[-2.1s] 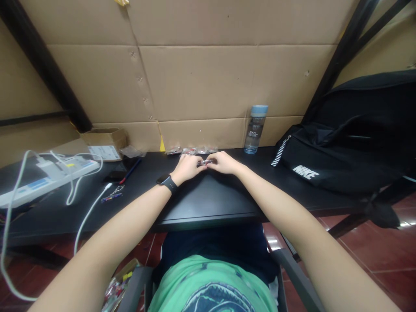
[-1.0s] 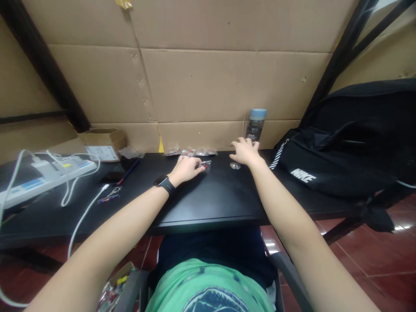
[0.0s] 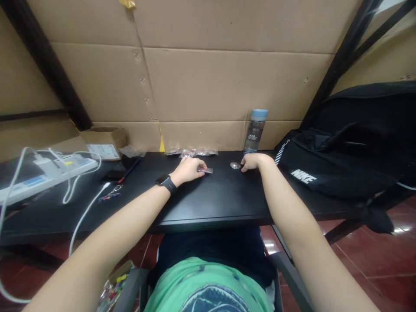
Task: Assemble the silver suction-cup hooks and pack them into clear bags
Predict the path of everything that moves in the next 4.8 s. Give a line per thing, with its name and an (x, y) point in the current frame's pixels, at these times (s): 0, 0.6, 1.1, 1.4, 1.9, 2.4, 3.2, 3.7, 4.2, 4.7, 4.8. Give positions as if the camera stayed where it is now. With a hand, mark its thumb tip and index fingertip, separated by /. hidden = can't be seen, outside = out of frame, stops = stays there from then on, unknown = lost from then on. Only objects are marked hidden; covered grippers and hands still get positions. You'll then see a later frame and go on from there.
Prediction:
small clear bag with hook parts: (207, 171) (207, 170) (207, 171) (207, 171) (206, 161) (189, 155) hidden hidden hidden hidden hidden
silver suction cup: (235, 166) (234, 165) (233, 165) (232, 164) (233, 163) (231, 163) (222, 155) (213, 161) stops
small red hook piece: hidden hidden hidden hidden hidden (184, 168) (191, 166) (196, 164) (201, 164) stops
left hand: (204, 172)/(206, 170) (205, 175)/(208, 169) (206, 176)/(210, 167) (207, 176)/(209, 166) (205, 168)/(207, 159) (194, 147)/(194, 142) (195, 167)/(195, 167) (196, 166)/(200, 163) (202, 165)/(206, 164) (202, 164)/(205, 163) (203, 163)/(205, 161)
right hand: (242, 174)/(241, 169) (238, 170)/(231, 164) (234, 170)/(230, 163) (234, 169)/(228, 163) (233, 170)/(228, 165) (234, 170)/(228, 165) (222, 158)/(217, 156) (211, 167)/(207, 161) (212, 169)/(209, 162) stops

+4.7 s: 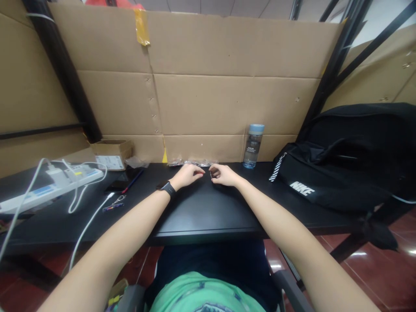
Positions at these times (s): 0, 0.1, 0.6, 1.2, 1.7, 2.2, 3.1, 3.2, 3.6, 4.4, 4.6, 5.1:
silver suction cup: (213, 174) (212, 173) (209, 167) (209, 167) (207, 168) (207, 171) (206, 173) (206, 173) (206, 176) (206, 172) stops
left hand: (203, 175)/(205, 174) (203, 174)/(206, 172) (208, 170)/(208, 169) (206, 169)/(208, 168) (204, 173)/(206, 172) (201, 182)/(200, 182) (205, 178)/(205, 178) (205, 178)/(206, 177) (205, 182)/(203, 182) (207, 176)/(205, 177) (208, 177)/(205, 176) (204, 174)/(205, 172)
right hand: (213, 181)/(208, 172) (213, 181)/(208, 172) (206, 171)/(206, 165) (206, 171)/(206, 164) (206, 173)/(205, 167) (205, 175)/(205, 168) (204, 180)/(204, 173) (205, 179)/(204, 173) (205, 184)/(204, 177) (204, 178)/(204, 173) stops

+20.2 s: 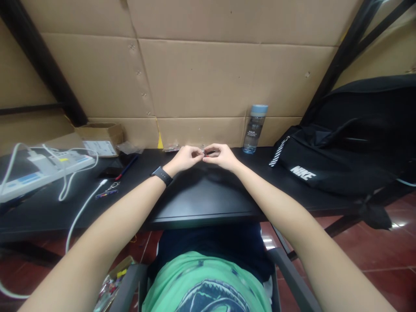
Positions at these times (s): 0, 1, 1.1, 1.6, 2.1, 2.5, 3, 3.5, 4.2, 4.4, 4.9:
silver suction cup: (205, 153) (204, 155) (204, 154) (205, 152) (205, 152) (205, 154) (208, 152) (208, 152) (207, 156) (206, 157) (208, 162)
small red hook piece: (203, 155) (202, 157) (202, 156) (203, 154) (203, 154) (203, 156) (206, 154) (207, 155) (206, 158) (206, 160) (208, 164)
left hand: (202, 157)/(203, 160) (202, 159)/(202, 162) (203, 158)/(203, 161) (205, 156)/(204, 158) (204, 156)/(204, 159) (205, 149)/(206, 154) (205, 151)/(205, 149) (208, 154)/(207, 149) (206, 163)/(206, 160) (205, 164)/(207, 162) (211, 169)/(210, 171)
right hand: (203, 161)/(204, 152) (203, 163)/(203, 154) (203, 162)/(203, 153) (204, 158)/(205, 151) (203, 159)/(204, 151) (203, 161)/(203, 152) (206, 158)/(206, 152) (207, 155)/(206, 156) (209, 157)/(208, 158) (209, 159)/(207, 160) (210, 164)/(209, 164)

